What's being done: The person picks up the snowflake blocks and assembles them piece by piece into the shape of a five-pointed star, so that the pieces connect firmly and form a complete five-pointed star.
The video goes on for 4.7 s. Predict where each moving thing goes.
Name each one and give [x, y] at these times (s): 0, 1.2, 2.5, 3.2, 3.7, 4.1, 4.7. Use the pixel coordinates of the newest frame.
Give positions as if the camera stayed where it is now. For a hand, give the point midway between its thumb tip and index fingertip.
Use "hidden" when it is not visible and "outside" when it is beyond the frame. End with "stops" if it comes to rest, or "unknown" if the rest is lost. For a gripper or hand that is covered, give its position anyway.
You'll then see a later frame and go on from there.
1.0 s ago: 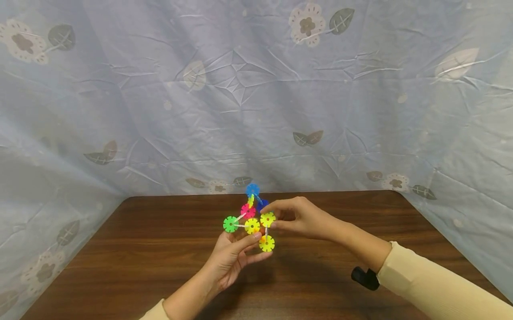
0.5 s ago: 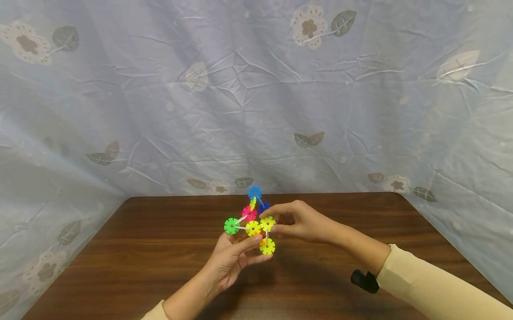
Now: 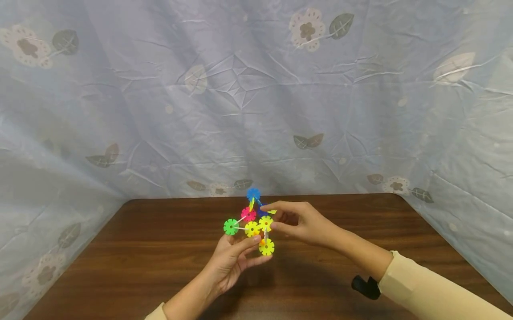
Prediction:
left hand: [257, 227] [259, 225] [248, 221] [249, 225] [251, 227] [252, 227] [254, 232]
right hand: [267, 217] [274, 224] [269, 231] [274, 231] [273, 231] [272, 233] [273, 241]

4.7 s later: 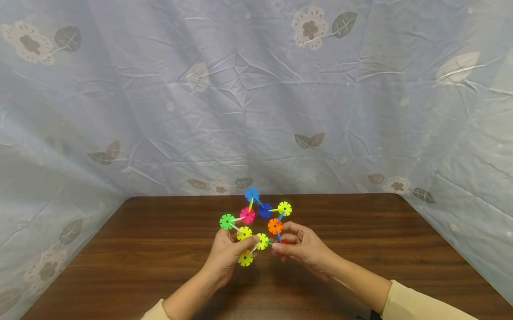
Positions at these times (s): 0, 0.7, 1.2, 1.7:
multicolored snowflake block star assembly: [259, 226] [261, 228] [264, 233] [266, 235]
left hand: [255, 230] [257, 229] [257, 233] [241, 225]
right hand: [274, 239] [275, 241] [291, 218] [294, 224]

